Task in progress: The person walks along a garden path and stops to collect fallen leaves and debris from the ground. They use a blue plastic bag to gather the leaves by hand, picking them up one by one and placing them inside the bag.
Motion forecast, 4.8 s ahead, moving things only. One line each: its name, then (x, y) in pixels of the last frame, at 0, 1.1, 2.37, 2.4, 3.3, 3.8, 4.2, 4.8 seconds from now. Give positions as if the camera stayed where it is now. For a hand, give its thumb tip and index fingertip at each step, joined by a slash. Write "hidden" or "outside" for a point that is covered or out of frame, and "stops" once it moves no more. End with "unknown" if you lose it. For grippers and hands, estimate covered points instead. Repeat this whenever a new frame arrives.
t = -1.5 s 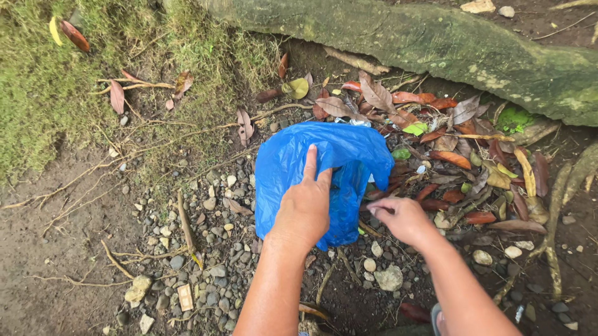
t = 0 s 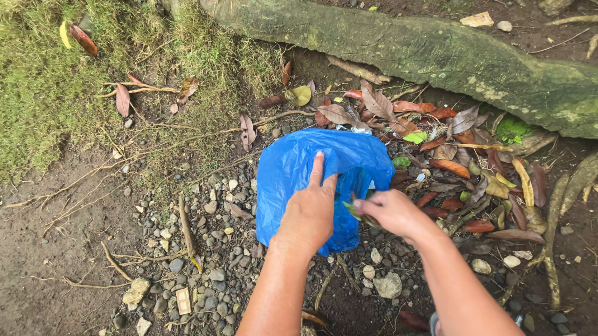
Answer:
blue plastic bag: (322, 184) (337, 201) (414, 178) (419, 177) (361, 153) (347, 153) (311, 136) (298, 157)
left hand: (318, 208)/(330, 175) (310, 214)/(328, 214) (323, 178)/(319, 122) (329, 177)/(327, 116) (300, 148)/(305, 111) (291, 148)/(298, 111) (266, 153)/(235, 99) (297, 194)/(282, 134)
right hand: (358, 205)/(369, 219) (375, 179)/(403, 135) (509, 160)/(481, 140) (512, 160)/(484, 140) (442, 149)/(414, 142) (426, 155)/(399, 148) (422, 147)/(401, 144) (444, 219)/(448, 210)

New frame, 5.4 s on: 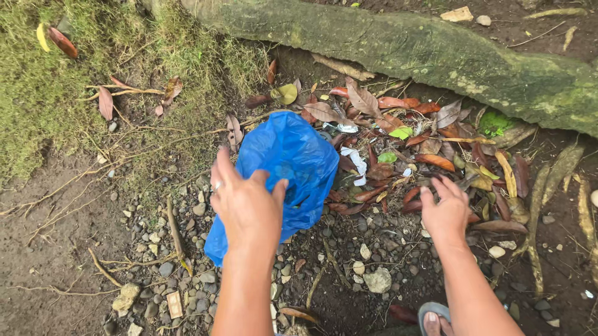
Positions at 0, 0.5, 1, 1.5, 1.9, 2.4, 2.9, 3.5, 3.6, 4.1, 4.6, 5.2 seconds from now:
blue plastic bag: (280, 179) (282, 196) (293, 193) (292, 201) (294, 202) (292, 204) (295, 204) (294, 189) (291, 177) (295, 170) stops
small brown leaf: hidden hidden hidden (412, 203) (310, 200) hidden hidden hidden hidden hidden hidden hidden
long grey-brown leaf: (449, 184) (449, 184) (449, 184) (449, 184) (449, 184) (449, 184) (449, 184) (448, 188) (444, 190) (327, 185) hidden hidden
short dark red leaf: hidden hidden hidden hidden hidden (381, 207) (381, 207) (381, 207) (381, 207) (381, 207) (381, 207) (374, 184)
left hand: (285, 189)/(267, 180) (269, 193)/(279, 180) (264, 194)/(262, 158) (277, 211)/(290, 175) (281, 215)/(284, 173) (278, 218)/(282, 172) (280, 216)/(280, 171) (269, 185)/(254, 133) (269, 181)/(248, 127) (283, 203)/(279, 146) (278, 202)/(276, 151) (279, 205)/(280, 154)
right hand: (424, 189)/(433, 177) (337, 205)/(332, 197) (406, 224)/(414, 210) (411, 208)/(418, 209) (327, 218)/(324, 204) (418, 211)/(433, 202) (422, 209)/(432, 206) (433, 211)/(440, 211) (437, 208)/(450, 211) (355, 196)/(352, 194) (384, 210)/(384, 206) (378, 191)/(379, 189)

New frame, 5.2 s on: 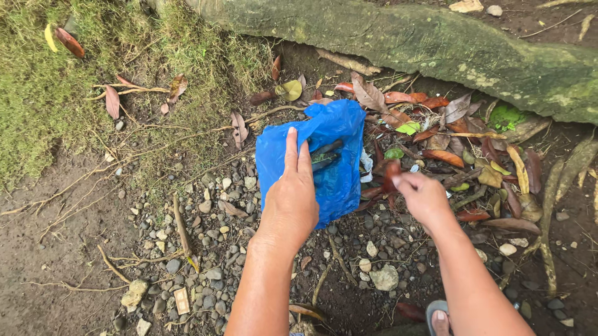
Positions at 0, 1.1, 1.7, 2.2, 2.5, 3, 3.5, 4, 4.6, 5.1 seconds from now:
slim red-brown leaf: hidden (418, 192) (336, 165) hidden hidden hidden hidden hidden hidden hidden
long dark reddish leaf: (373, 192) (373, 192) (373, 192) (373, 192) (373, 192) (385, 195) (336, 160) hidden hidden hidden
dark withered leaf: hidden hidden hidden hidden hidden hidden hidden (429, 184) (419, 173) (322, 167)
right hand: (395, 183)/(396, 181) (401, 209)/(408, 198) (365, 192)/(358, 186) (390, 223)/(391, 212) (379, 205)/(380, 192) (383, 204)/(385, 195) (347, 185)/(346, 167) (430, 189)/(437, 181) (425, 189)/(417, 185) (348, 190)/(339, 190)

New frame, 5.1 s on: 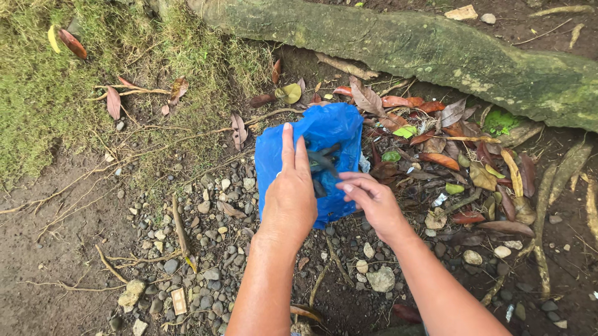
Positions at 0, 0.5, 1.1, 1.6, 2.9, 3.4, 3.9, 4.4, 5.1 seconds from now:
blue plastic bag: (313, 163) (312, 166) (312, 161) (303, 170) (309, 168) (310, 169) (309, 167) (308, 166) (305, 163)
reddish-brown leaf: hidden hidden hidden hidden (380, 203) (380, 168) hidden hidden hidden
right hand: (350, 189)/(340, 188) (393, 196)/(388, 186) (395, 183)/(388, 186) (341, 187)/(333, 183) (373, 215)/(376, 207) (388, 185)/(380, 190) (346, 186)/(340, 178) (395, 203)/(403, 184) (394, 192)/(392, 186)

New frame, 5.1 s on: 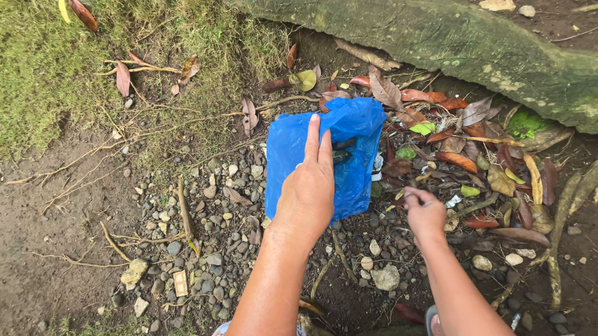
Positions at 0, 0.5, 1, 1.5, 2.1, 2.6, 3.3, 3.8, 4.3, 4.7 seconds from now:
blue plastic bag: (325, 158) (324, 160) (323, 159) (323, 159) (324, 156) (323, 157) (328, 162) (296, 163) (304, 170) (304, 173)
thin brown leaf: (407, 189) (350, 181) hidden hidden hidden hidden hidden hidden hidden hidden
small light green leaf: (470, 190) (470, 190) (470, 190) (470, 190) (468, 187) (417, 163) hidden hidden hidden hidden
broad brown leaf: (397, 168) (397, 168) (397, 168) (397, 168) (397, 168) (397, 168) (397, 168) (397, 168) (395, 180) (338, 171)
left hand: (312, 183)/(320, 131) (311, 186)/(318, 135) (308, 186)/(315, 134) (307, 188)/(316, 135) (306, 189)/(315, 133) (307, 187)/(316, 133) (295, 184)/(292, 126) (285, 176)/(267, 116) (299, 188)/(289, 129) (294, 198)/(311, 142)
right hand: (407, 194)/(405, 188) (354, 160)/(349, 164) (394, 189)/(397, 182) (436, 203)/(455, 192) (439, 200)/(453, 187) (406, 172)/(403, 161) (398, 203)/(397, 187) (396, 200)/(395, 186) (397, 187)/(406, 169) (349, 204)/(346, 184)

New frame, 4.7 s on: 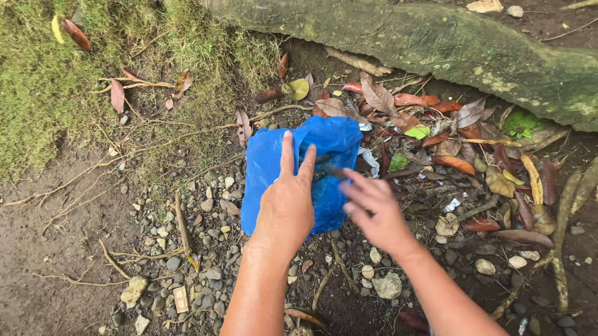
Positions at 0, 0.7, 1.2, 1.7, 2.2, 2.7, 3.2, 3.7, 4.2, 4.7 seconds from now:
blue plastic bag: (304, 175) (308, 173) (307, 173) (301, 177) (310, 173) (318, 164) (323, 157) (344, 153) (381, 150) (388, 127)
left hand: (294, 201)/(309, 145) (295, 196)/(308, 145) (294, 198)/(308, 145) (318, 191)/(313, 132) (318, 174)/(326, 130) (305, 178)/(321, 122) (301, 172)/(313, 122) (310, 158)/(313, 113) (328, 139)/(331, 90) (329, 114)/(333, 63)
right hand: (351, 206)/(347, 185) (397, 199)/(401, 186) (403, 197)/(411, 188) (347, 200)/(342, 189) (401, 229)/(394, 214) (490, 233)/(469, 213) (491, 212)/(485, 186) (509, 203)/(499, 174) (480, 197)/(476, 180) (450, 200)/(451, 188)

